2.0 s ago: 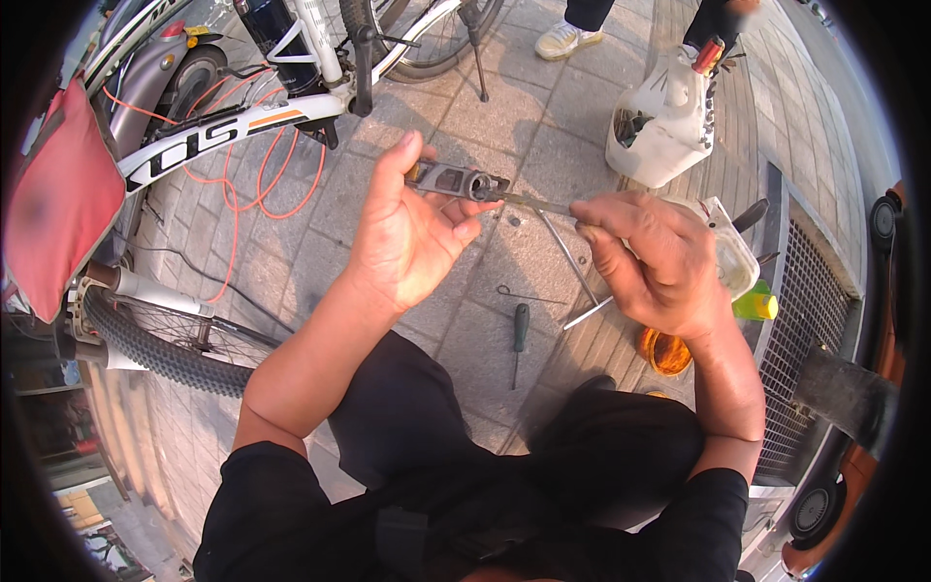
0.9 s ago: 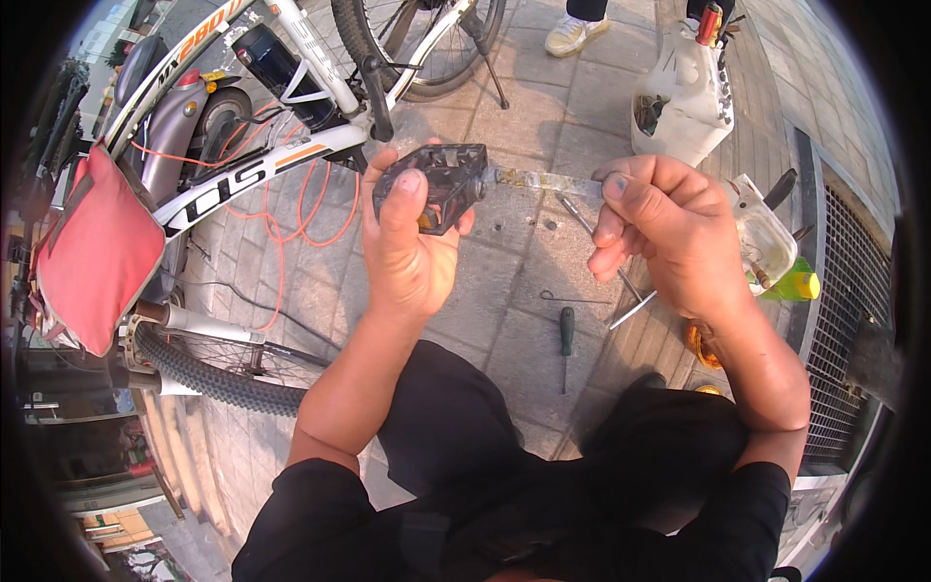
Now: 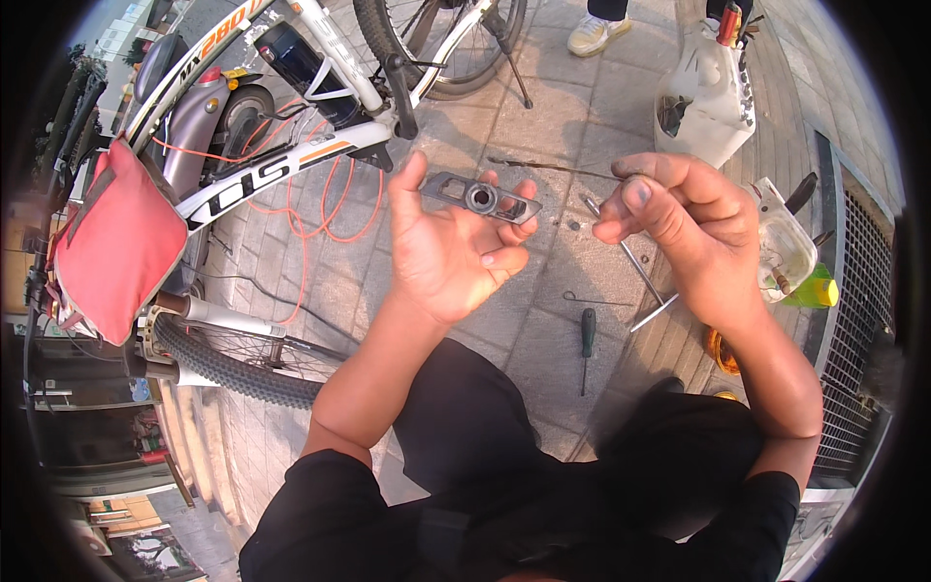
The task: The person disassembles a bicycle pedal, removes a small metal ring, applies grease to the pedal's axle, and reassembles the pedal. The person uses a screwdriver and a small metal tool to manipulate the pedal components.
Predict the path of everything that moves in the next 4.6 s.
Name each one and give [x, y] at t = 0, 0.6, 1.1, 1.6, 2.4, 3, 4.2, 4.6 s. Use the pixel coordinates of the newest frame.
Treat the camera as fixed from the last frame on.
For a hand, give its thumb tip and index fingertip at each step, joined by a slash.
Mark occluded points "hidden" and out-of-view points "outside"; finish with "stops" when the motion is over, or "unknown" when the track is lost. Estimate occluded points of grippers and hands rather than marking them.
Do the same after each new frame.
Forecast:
black bicycle pedal: [482, 198] [507, 192] [542, 208] [547, 216] [548, 216] [551, 220] [543, 206] [549, 217]
flat metal grease applicator strip: [556, 167] [586, 157] [594, 181] [605, 196] [610, 194] [613, 202] [603, 201] [604, 200]
left hand: [404, 153]/[497, 172] [480, 166]/[543, 202] [512, 178]/[555, 211] [516, 176]/[530, 239] [517, 180]/[542, 227] [527, 180]/[534, 242] [510, 174]/[535, 214] [528, 184]/[543, 221]
right hand: [640, 194]/[618, 173] [670, 166]/[643, 154] [666, 172]/[638, 157] [663, 178]/[645, 166] [680, 206]/[669, 181] [680, 203]/[668, 185] [676, 217]/[655, 188] [674, 214]/[649, 193]

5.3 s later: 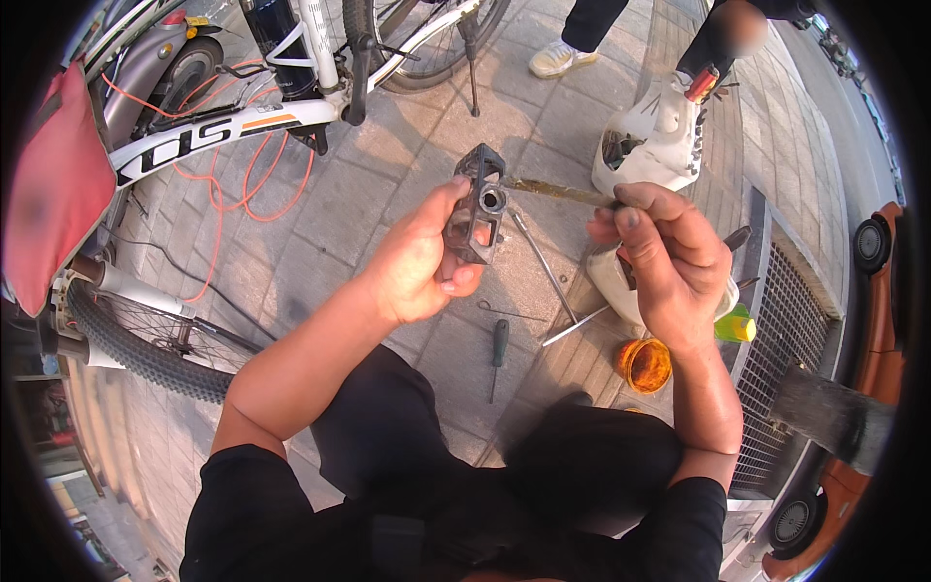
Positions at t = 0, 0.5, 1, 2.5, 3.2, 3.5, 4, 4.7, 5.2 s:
black bicycle pedal: [479, 204] [452, 189] [427, 180] [398, 179] [396, 182] [416, 178] [438, 194] [473, 181] [474, 204]
flat metal grease applicator strip: [560, 192] [549, 195] [535, 200] [523, 215] [551, 184] [537, 191] [530, 197] [597, 153] [580, 159]
left hand: [456, 180]/[481, 210] [424, 172]/[460, 178] [395, 174]/[429, 163] [357, 168]/[390, 153] [364, 171]/[392, 159] [384, 166]/[419, 182] [407, 179]/[450, 195] [477, 191]/[456, 172] [486, 224]/[472, 187]
right hand: [627, 221]/[620, 193] [618, 220]/[605, 195] [606, 217]/[586, 200] [584, 264]/[578, 230] [628, 223]/[602, 199] [617, 216]/[597, 189] [594, 223]/[586, 192] [645, 193]/[638, 165] [633, 191]/[619, 173]

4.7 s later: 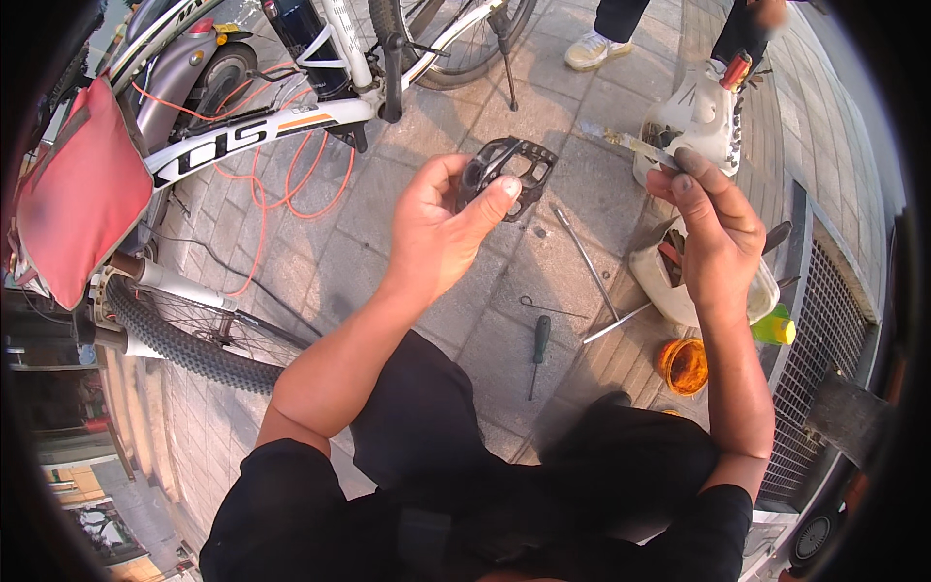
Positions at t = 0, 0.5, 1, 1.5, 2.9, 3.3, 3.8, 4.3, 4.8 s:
black bicycle pedal: [509, 175] [511, 199] [513, 197] [519, 192] [602, 303] [600, 294] [605, 290] [604, 274] [589, 270]
flat metal grease applicator strip: [633, 144] [616, 151] [604, 159] [603, 159] [689, 362] [675, 366] [696, 365] [698, 307] [634, 290]
left hand: [513, 185]/[492, 167] [523, 218]/[509, 181] [519, 218]/[509, 181] [518, 219]/[513, 178] [595, 314]/[615, 294] [590, 306]/[610, 283] [596, 299]/[616, 279] [596, 287]/[610, 262] [583, 286]/[591, 261]
right hand: [682, 186]/[675, 157] [671, 183]/[657, 165] [660, 184]/[645, 175] [660, 183]/[643, 168] [703, 367]/[699, 368] [692, 365]/[687, 364] [717, 371]/[712, 368] [736, 341]/[732, 323] [670, 326]/[670, 303]

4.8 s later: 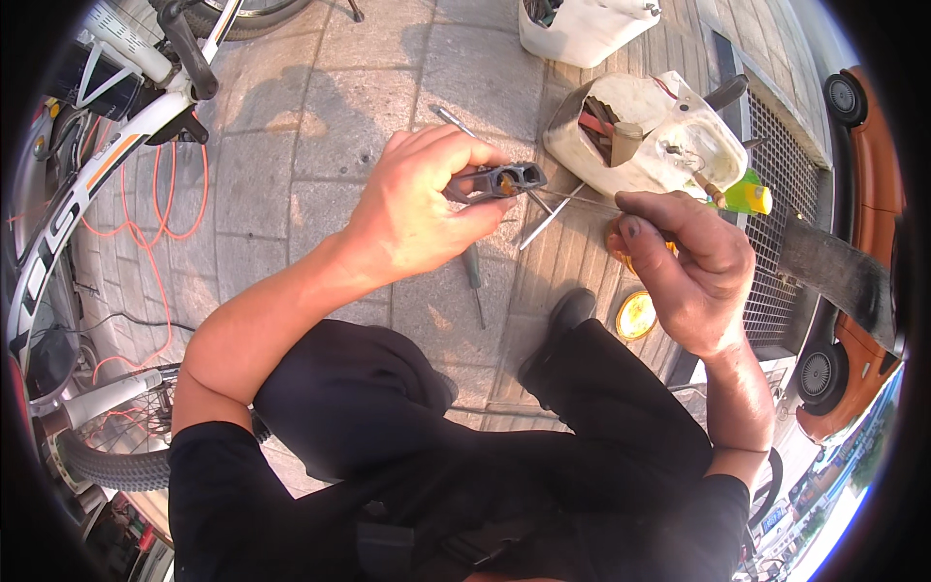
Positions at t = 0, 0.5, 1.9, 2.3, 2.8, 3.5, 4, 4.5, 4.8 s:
black bicycle pedal: [496, 182] [486, 187] [470, 192] [469, 198] [468, 195] [474, 187] [471, 176] [464, 182] [469, 183]
flat metal grease applicator strip: [569, 196] [535, 217] [537, 200] [529, 205] [572, 184] [584, 169] [590, 157] [551, 197] [542, 200]
left hand: [495, 204]/[496, 169] [475, 207]/[491, 172] [475, 212]/[474, 176] [478, 219]/[472, 186] [480, 217]/[471, 182] [478, 210]/[468, 171] [469, 187]/[462, 158] [464, 203]/[471, 164] [467, 206]/[476, 168]
right hand: [633, 234]/[626, 205] [595, 283]/[575, 242] [570, 236]/[593, 237] [576, 248]/[575, 223] [628, 223]/[625, 193] [645, 210]/[639, 179] [650, 198]/[642, 168] [602, 221]/[598, 200] [582, 224]/[579, 211]

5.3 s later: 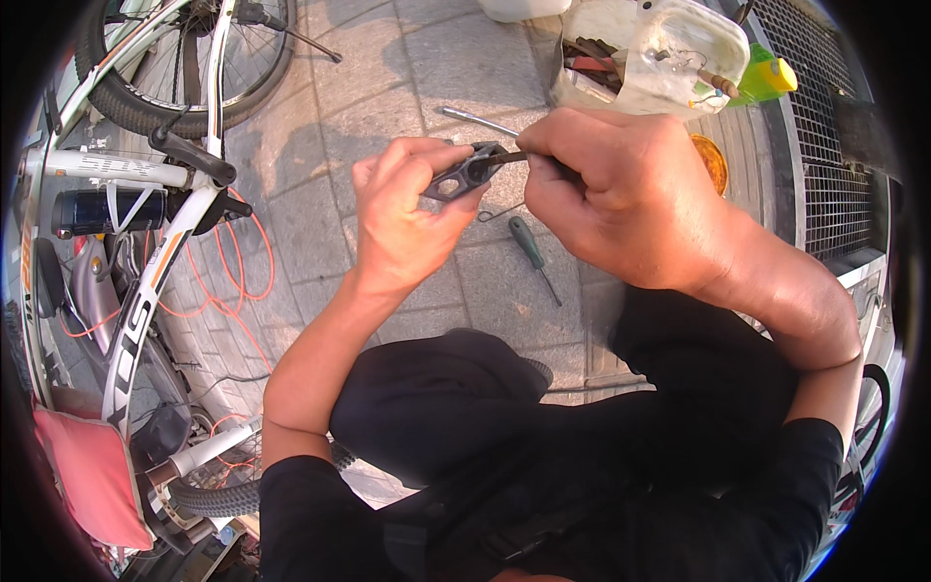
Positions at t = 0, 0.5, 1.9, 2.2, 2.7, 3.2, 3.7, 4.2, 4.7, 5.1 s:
black bicycle pedal: [464, 173] [465, 174] [478, 185] [476, 183] [460, 182] [453, 174] [493, 233] [520, 165] [500, 174] [402, 146]
flat metal grease applicator strip: [508, 157] [500, 168] [500, 168] [506, 171] [683, 208] [710, 189] [628, 198] [444, 38] [354, 11] outside
left hand: [472, 193]/[463, 156] [479, 195]/[463, 157] [488, 209]/[476, 172] [480, 207]/[471, 167] [469, 203]/[461, 164] [463, 183]/[451, 157] [501, 254]/[490, 221] [513, 191]/[507, 164] [491, 199]/[481, 180] [412, 161]/[402, 135]
right hand: [548, 174]/[570, 169] [569, 197]/[546, 169] [557, 181]/[537, 163] [579, 182]/[555, 162] [732, 206]/[718, 191] [734, 195]/[730, 185] [669, 192]/[656, 178] [472, 14]/[475, 14] outside outside

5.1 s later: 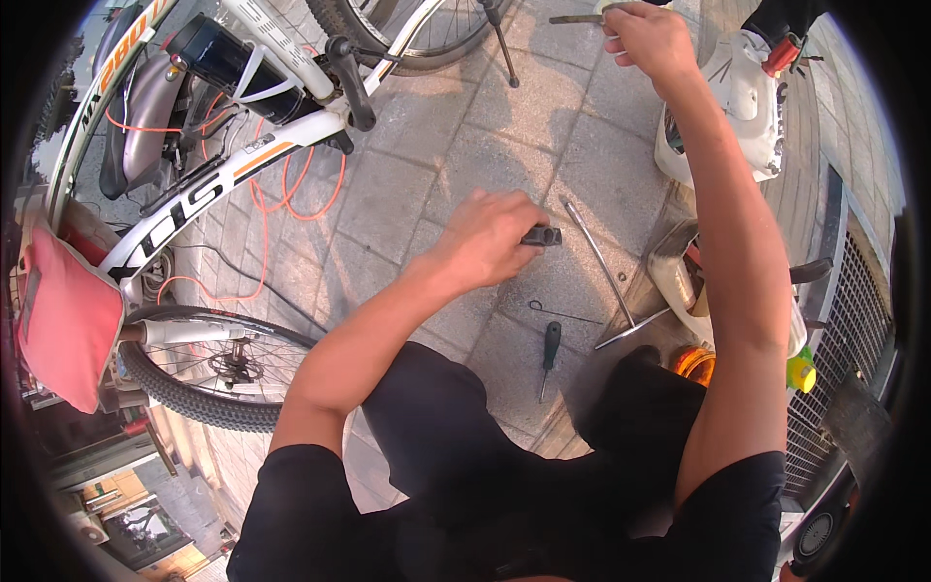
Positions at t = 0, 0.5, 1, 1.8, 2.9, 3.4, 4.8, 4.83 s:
black bicycle pedal: [535, 236] [595, 182] [538, 163] [428, 198] [424, 193] [426, 190] [395, 129] [392, 130]
flat metal grease applicator strip: [576, 19] hidden hidden [599, 68] [583, 76] [586, 77] [478, 129] [474, 128]
left hand: [534, 253]/[541, 229] [586, 205]/[601, 155] [514, 207]/[517, 142] [421, 242]/[395, 183] [421, 237]/[394, 179] [423, 234]/[398, 175] [353, 111]/[384, 127] [350, 112]/[380, 127]
right hand: [606, 16]/[601, 21] [626, 12]/[613, 15] [648, 11]/[636, 12] [613, 74]/[611, 77] [598, 82]/[598, 85] [600, 82]/[600, 85] [566, 125]/[543, 99] [562, 126]/[542, 100]

